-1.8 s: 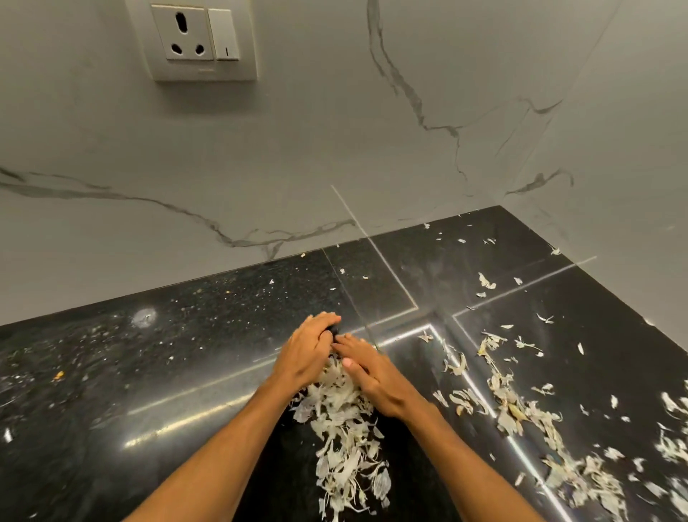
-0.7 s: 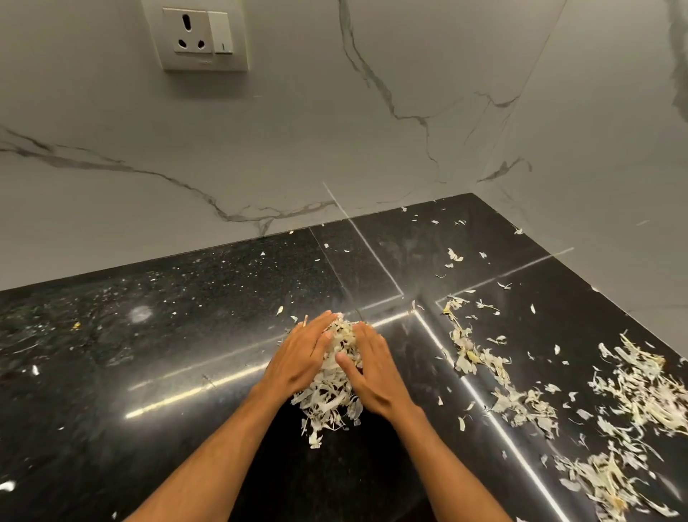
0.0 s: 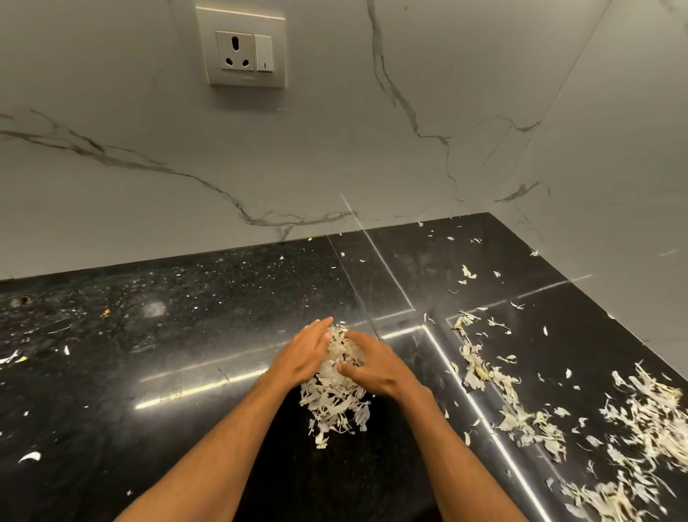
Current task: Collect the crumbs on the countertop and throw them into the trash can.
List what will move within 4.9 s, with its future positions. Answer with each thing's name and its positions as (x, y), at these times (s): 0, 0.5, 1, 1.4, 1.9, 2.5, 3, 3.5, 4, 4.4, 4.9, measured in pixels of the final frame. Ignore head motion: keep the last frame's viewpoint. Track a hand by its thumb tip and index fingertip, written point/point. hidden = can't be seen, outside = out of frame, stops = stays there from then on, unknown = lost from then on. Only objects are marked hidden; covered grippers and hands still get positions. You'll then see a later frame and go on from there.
pile of white garlic peels: (335, 385) (331, 384) (335, 382) (317, 362) (301, 355) (286, 362) (293, 368) (305, 368) (318, 362) (305, 360) (270, 368)
left hand: (329, 332)/(330, 316) (297, 334)/(309, 327) (309, 335)/(325, 332) (312, 335)/(332, 332) (291, 335)/(311, 332) (283, 341)/(299, 344) (285, 349)/(307, 349) (298, 353)/(318, 346) (303, 344)/(325, 339) (293, 338)/(314, 334) (257, 345)/(277, 340)
right hand: (336, 363)/(347, 329) (356, 371)/(350, 357) (334, 367)/(333, 349) (316, 373)/(302, 351) (353, 335)/(353, 334) (316, 414)/(319, 361) (341, 387)/(333, 376) (309, 377)/(301, 368) (341, 332)/(337, 325) (334, 413)/(380, 354) (326, 332)/(338, 316)

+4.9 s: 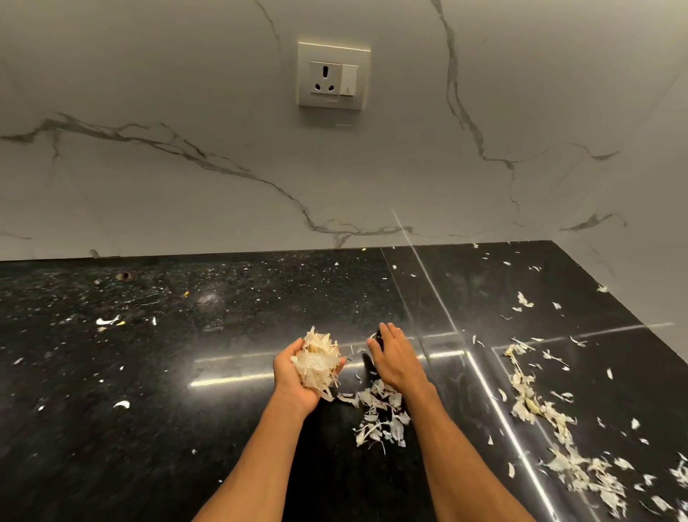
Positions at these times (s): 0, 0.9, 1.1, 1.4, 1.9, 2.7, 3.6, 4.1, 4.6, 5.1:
pile of white garlic peels: (317, 363) (326, 372) (331, 375) (337, 383) (338, 387) (356, 384) (309, 372) (308, 374) (317, 397) (313, 411)
left hand: (309, 340)/(326, 338) (317, 350)/(334, 347) (322, 355)/(338, 351) (329, 360)/(346, 358) (329, 366)/(348, 365) (340, 362)/(364, 360) (294, 352)/(319, 349) (292, 357)/(315, 347) (303, 379)/(326, 368) (296, 395)/(321, 382)
right hand: (370, 338)/(383, 324) (370, 395)/(363, 394) (366, 424)/(370, 393) (390, 414)/(378, 401) (381, 388)/(378, 381) (413, 370)/(405, 356) (333, 392)/(330, 380) (355, 418)/(341, 397) (353, 428)/(352, 403) (370, 444)/(354, 430)

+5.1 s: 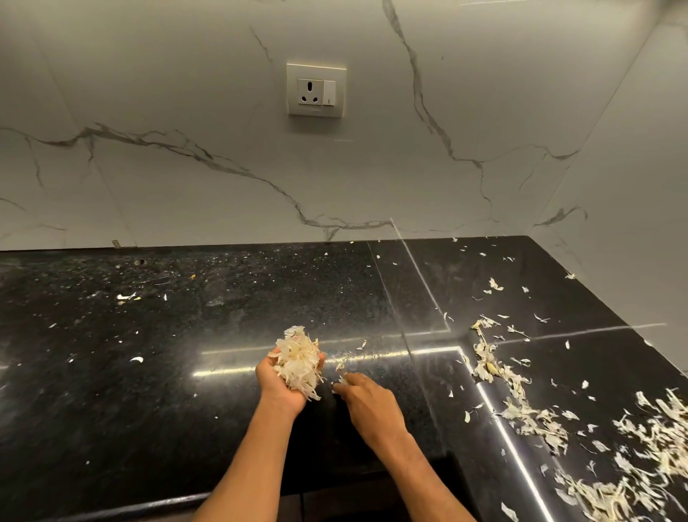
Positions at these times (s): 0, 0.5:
right hand: (346, 392)/(334, 382) (358, 391)/(348, 383)

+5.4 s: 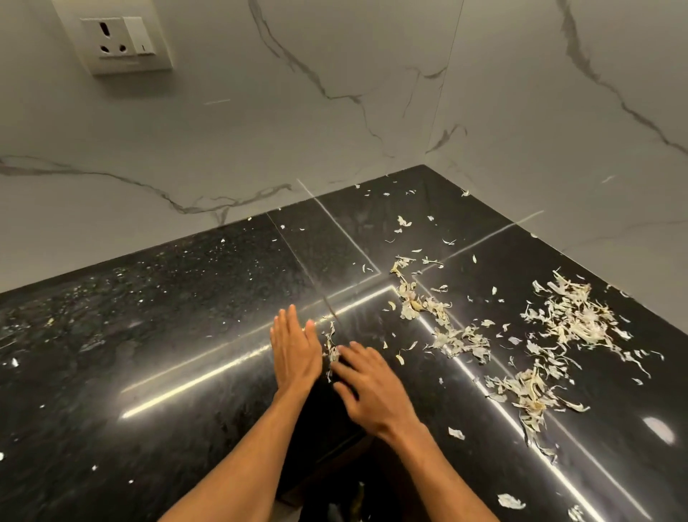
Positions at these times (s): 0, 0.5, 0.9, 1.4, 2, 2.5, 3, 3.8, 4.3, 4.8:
larger pile of garlic peels and stalks: (540, 336) (540, 336) (540, 336) (540, 336) (540, 336) (540, 336) (529, 342) (511, 334) (502, 337) (516, 331)
left hand: (306, 321)/(288, 304) (339, 290)/(341, 278) (338, 303)/(327, 288) (438, 339)/(415, 305) (465, 372)/(442, 330) (416, 371)/(393, 336) (403, 306)/(383, 281) (474, 306)/(478, 289) (432, 298)/(412, 280) (495, 318)/(465, 293)
right hand: (337, 387)/(332, 367) (374, 331)/(376, 317) (354, 345)/(351, 329) (464, 376)/(485, 359) (465, 400)/(531, 408) (463, 437)/(544, 457) (448, 344)/(488, 333) (475, 336)/(519, 323) (465, 344)/(521, 330) (515, 339)/(557, 320)

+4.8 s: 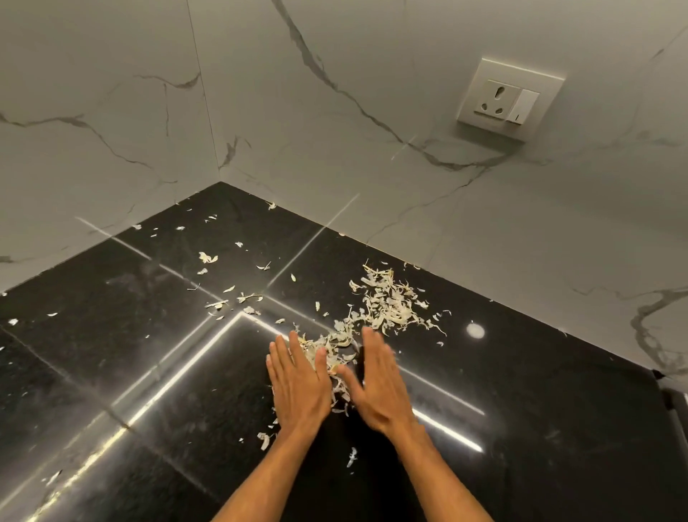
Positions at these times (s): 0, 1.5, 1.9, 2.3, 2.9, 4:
larger pile of garlic peels and stalks: (349, 334) (322, 352) (322, 362) (316, 364) (315, 370) (304, 376)
left hand: (318, 348)/(286, 329) (271, 401)/(252, 376) (284, 377)/(266, 355) (309, 323)/(290, 308) (314, 303)/(301, 297) (278, 303)/(265, 294)
right hand: (341, 362)/(369, 324) (291, 412)/(323, 372) (335, 359)/(374, 340) (392, 312)/(419, 296) (342, 305)/(349, 278) (370, 269)/(378, 255)

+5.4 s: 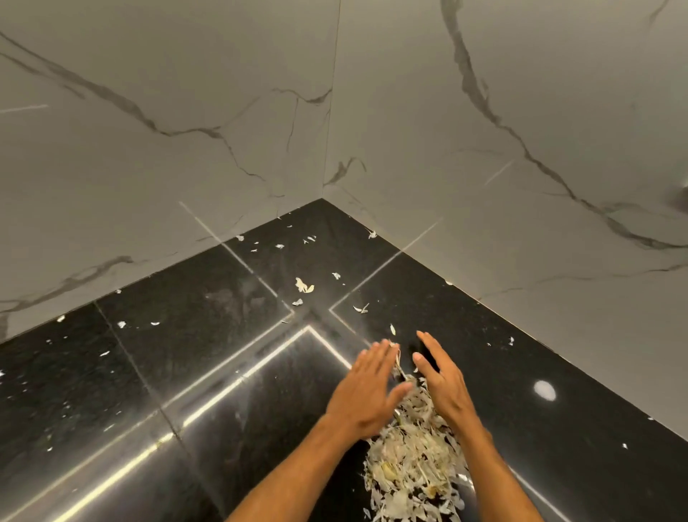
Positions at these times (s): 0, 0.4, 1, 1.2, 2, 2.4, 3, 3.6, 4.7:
larger pile of garlic peels and stalks: (414, 457) (407, 434) (408, 404) (403, 394) (409, 402) (410, 430) (405, 398) (413, 420) (405, 451)
left hand: (411, 380)/(393, 339) (317, 290)/(290, 266) (280, 249)/(261, 238) (269, 238)/(244, 226) (363, 252)/(349, 234) (409, 308)/(409, 289) (380, 251)/(367, 228) (404, 308)/(411, 299) (394, 369)/(395, 350)
right hand: (415, 353)/(418, 331) (398, 353)/(410, 325) (397, 349)/(410, 324) (393, 344)/(408, 320) (392, 342)/(408, 314) (393, 340)/(410, 314) (390, 304)/(417, 282) (402, 310)/(419, 287) (435, 392)/(424, 368)

